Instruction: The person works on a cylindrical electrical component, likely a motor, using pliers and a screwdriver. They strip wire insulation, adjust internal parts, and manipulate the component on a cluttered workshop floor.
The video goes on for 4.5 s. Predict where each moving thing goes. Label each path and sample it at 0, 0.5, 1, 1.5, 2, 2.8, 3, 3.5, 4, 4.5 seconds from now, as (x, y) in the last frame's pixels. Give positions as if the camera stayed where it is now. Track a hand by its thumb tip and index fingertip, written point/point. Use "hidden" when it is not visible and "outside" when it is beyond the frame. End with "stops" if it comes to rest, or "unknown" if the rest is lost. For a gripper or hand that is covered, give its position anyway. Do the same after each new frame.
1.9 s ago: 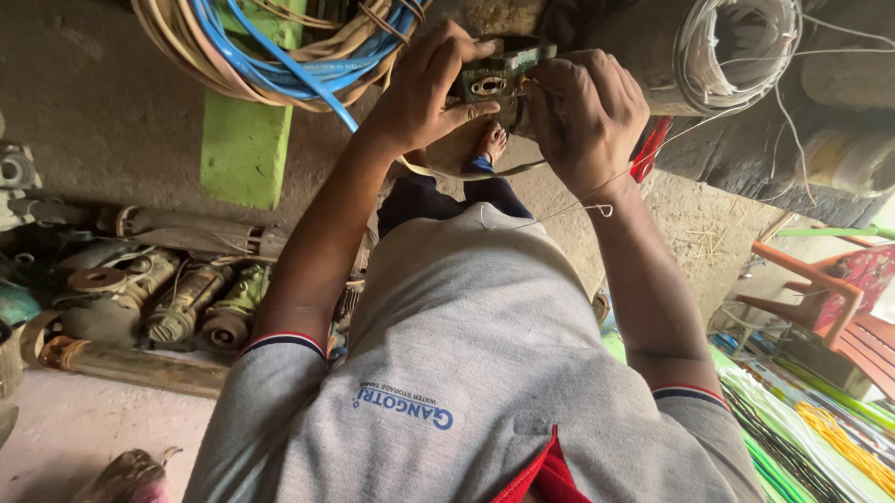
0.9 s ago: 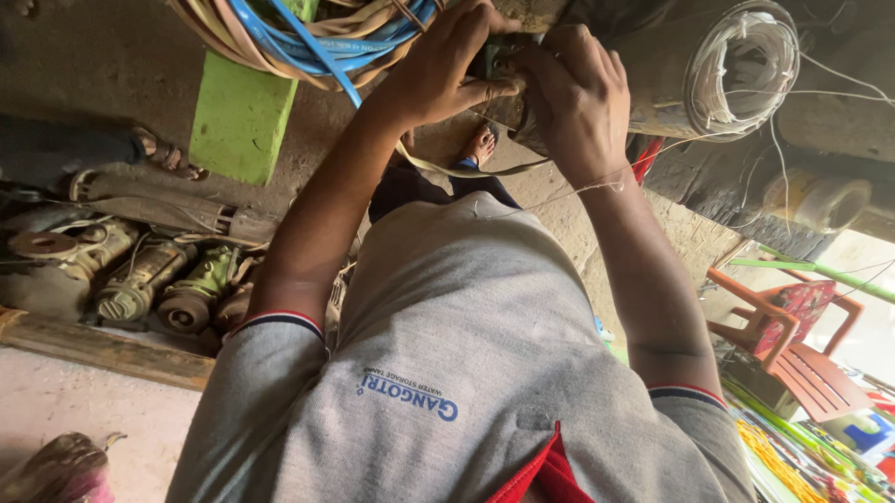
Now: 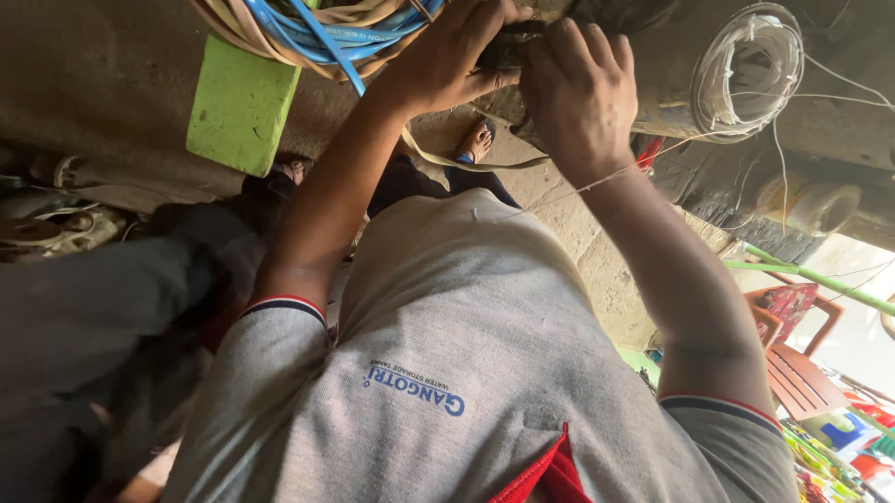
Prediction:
dark green metal motor end cover: (506, 47) (507, 50) (501, 49) (528, 53) (527, 63) (538, 88) (533, 88) (518, 87) (510, 84) (507, 78)
flat beige cable end: (473, 166) (472, 161) (479, 171) (478, 172) (553, 143) (558, 150) (564, 145) (547, 146) (531, 148) (529, 143)
left hand: (510, 82)/(517, 18) (519, 91)/(518, 21) (505, 73)/(523, 9) (526, 92)/(528, 25) (517, 97)/(509, 36) (541, 142)/(530, 109) (539, 147)/(534, 115) (531, 151)/(529, 119) (520, 154)/(526, 120) (522, 148)/(525, 110)
right hand: (534, 73)/(537, 64) (533, 76)/(532, 73) (537, 64)/(546, 46) (539, 94)/(538, 75) (553, 155)/(562, 140) (557, 153)/(568, 153) (553, 153)/(566, 151) (543, 156)/(554, 154) (532, 156)/(543, 154) (528, 148)/(540, 144)

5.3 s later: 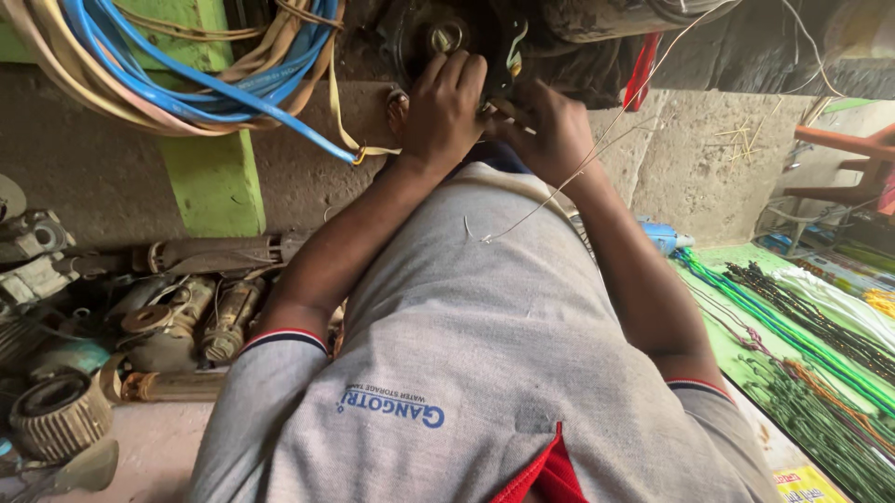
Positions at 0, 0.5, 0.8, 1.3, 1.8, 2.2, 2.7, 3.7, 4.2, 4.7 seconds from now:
dark green metal motor end cover: (450, 38) (462, 28) (465, 32) (474, 47) (483, 45) (472, 37) (472, 37) (462, 22) (483, 4) (453, 0)
flat beige cable end: (496, 115) (502, 105) (504, 122) (504, 113) (514, 114) (507, 114) (461, 146) (422, 132) (359, 47) (78, 91)
left hand: (494, 113)/(483, 68) (493, 101)/(496, 64) (501, 87)/(499, 67) (489, 81)/(483, 79) (483, 68)/(484, 67) (445, 52)/(427, 21) (461, 127)/(457, 127) (439, 179)/(436, 153) (313, 98)/(312, 95) outside
right hand: (492, 125)/(512, 98) (509, 101)/(512, 96) (517, 113)/(511, 126) (519, 118)/(514, 119) (510, 113)/(513, 106) (513, 130)/(517, 98) (480, 150)/(480, 145) (484, 91)/(481, 76) (476, 80)/(482, 59) (467, 95)/(479, 65)

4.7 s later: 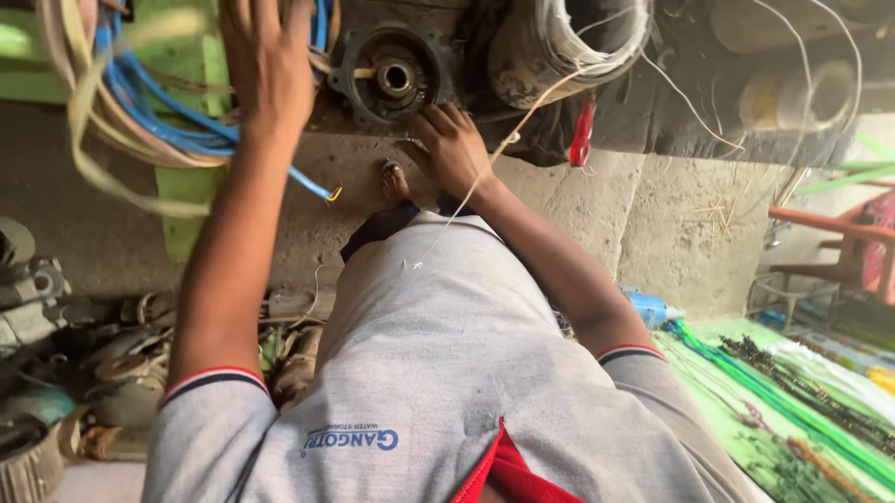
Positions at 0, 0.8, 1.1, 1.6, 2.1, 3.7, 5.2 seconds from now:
dark green metal motor end cover: (394, 77) (429, 89) (424, 88) (429, 86) (427, 78) hidden (436, 76)
flat beige cable end: (84, 119) (394, 184) (408, 200) (426, 170) (424, 153) (430, 143) (437, 142)
left hand: (308, 23)/(305, 7) (396, 124)/(393, 111) (412, 116)/(397, 109) (422, 108)/(401, 101) (425, 103)/(406, 97) unknown
right hand: (403, 145)/(412, 122) (474, 111)/(453, 88) (443, 185)/(436, 181) (424, 169)/(420, 179) (426, 155)/(424, 168) (435, 153)/(443, 153) (439, 150)/(437, 158)

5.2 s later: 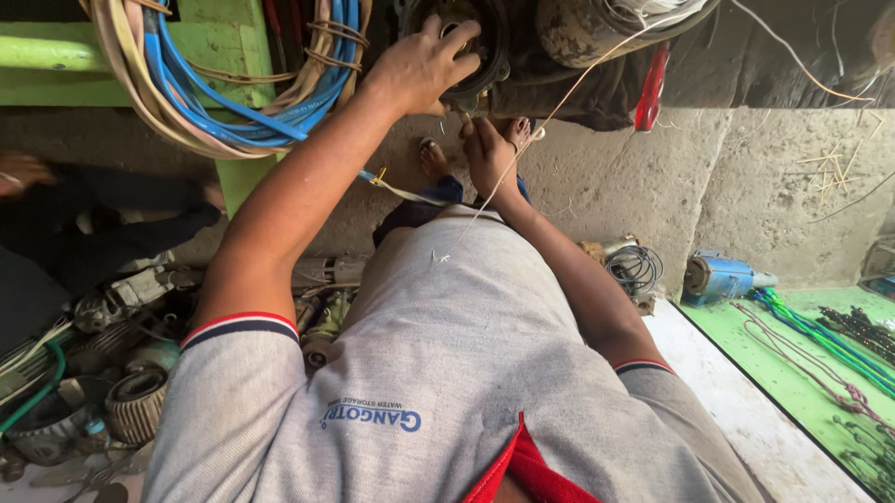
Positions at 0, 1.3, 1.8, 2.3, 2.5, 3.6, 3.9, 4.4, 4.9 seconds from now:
dark green metal motor end cover: (461, 45) (458, 46) (460, 42) (453, 46) (457, 44) hidden hidden hidden (428, 55)
flat beige cable end: (464, 117) (463, 115) (467, 109) (474, 121) (473, 116) (475, 127) (478, 122) (469, 113) (447, 136)
left hand: (438, 106)/(470, 55) (466, 56)/outside stops
right hand: (467, 126)/(466, 134) (464, 112)/(463, 135) (465, 105)/(459, 124) (483, 138)/(485, 141) (479, 127)/(479, 133) (481, 144)/(487, 153) (483, 133)/(485, 138) (468, 114)/(464, 126) (453, 158)/(453, 151)

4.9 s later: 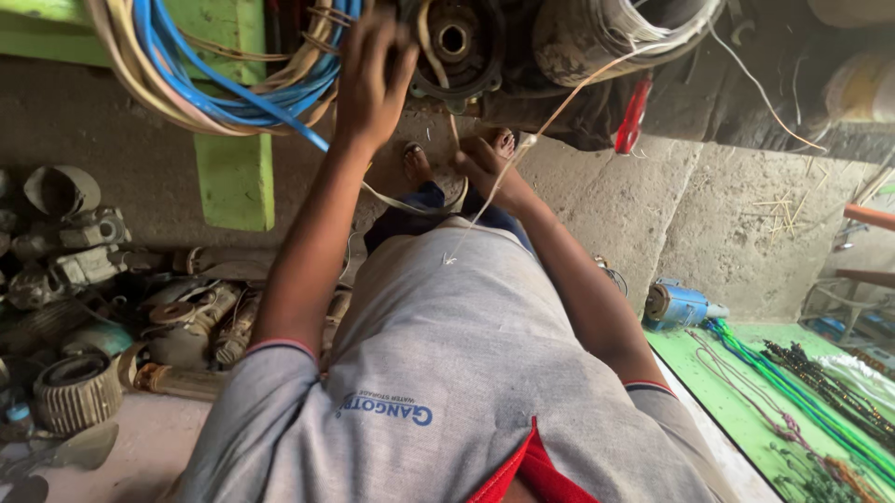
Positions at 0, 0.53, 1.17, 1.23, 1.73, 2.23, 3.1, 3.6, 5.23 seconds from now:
dark green metal motor end cover: (452, 42) (452, 42) (452, 42) (452, 42) (452, 42) (446, 48) (517, 13) (497, 37) (496, 19)
flat beige cable end: (454, 133) (511, 122) (476, 134) (463, 128) (438, 155) (403, 148) (389, 126) (382, 117) (443, 143)
coil of blue and beige cables: (224, 63) (255, 68) (238, 22) (239, 23) (288, 25) (288, 25) (288, 25) (288, 25) outside
left hand: (414, 61)/(400, 40) (324, 81)/(306, 31) (303, 25)/outside (310, 30)/outside (426, 190)/(414, 165) (384, 198)/(364, 192) unknown
right hand: (459, 156)/(459, 149) (516, 145)/(512, 144) (473, 159)/(467, 162) (457, 159)/(451, 164) (484, 44)/(495, 22) outside outside/(532, 10) outside (510, 48)/(504, 46)

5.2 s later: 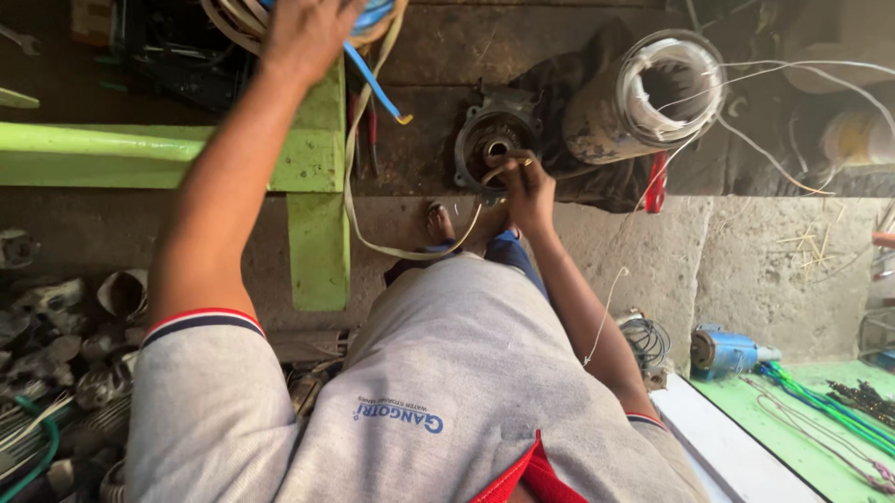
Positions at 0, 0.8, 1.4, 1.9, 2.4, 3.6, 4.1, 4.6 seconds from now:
dark green metal motor end cover: (498, 144) (505, 152) (481, 140) (459, 206) (460, 212) (497, 183) (481, 184) (481, 184)
flat beige cable end: (461, 238) (442, 205) (357, 169) (427, 108) (404, 90) (492, 158) (490, 160) (470, 107)
coil of blue and beige cables: (301, 14) (324, 125) stops
left hand: (331, 24)/outside (392, 215)/(392, 215) (460, 110)/(433, 92) (479, 159)/(487, 135) (479, 134)/(467, 131) (496, 92)/(478, 107) (433, 108)/(424, 92) (428, 103)/(432, 96)
right hand: (511, 158)/(505, 156) (517, 146)/(508, 143) (488, 148)/(487, 137) (459, 185)/(458, 170) (494, 121)/(479, 135) (491, 166)/(503, 189) (506, 178)/(511, 171) (533, 164)/(521, 172)

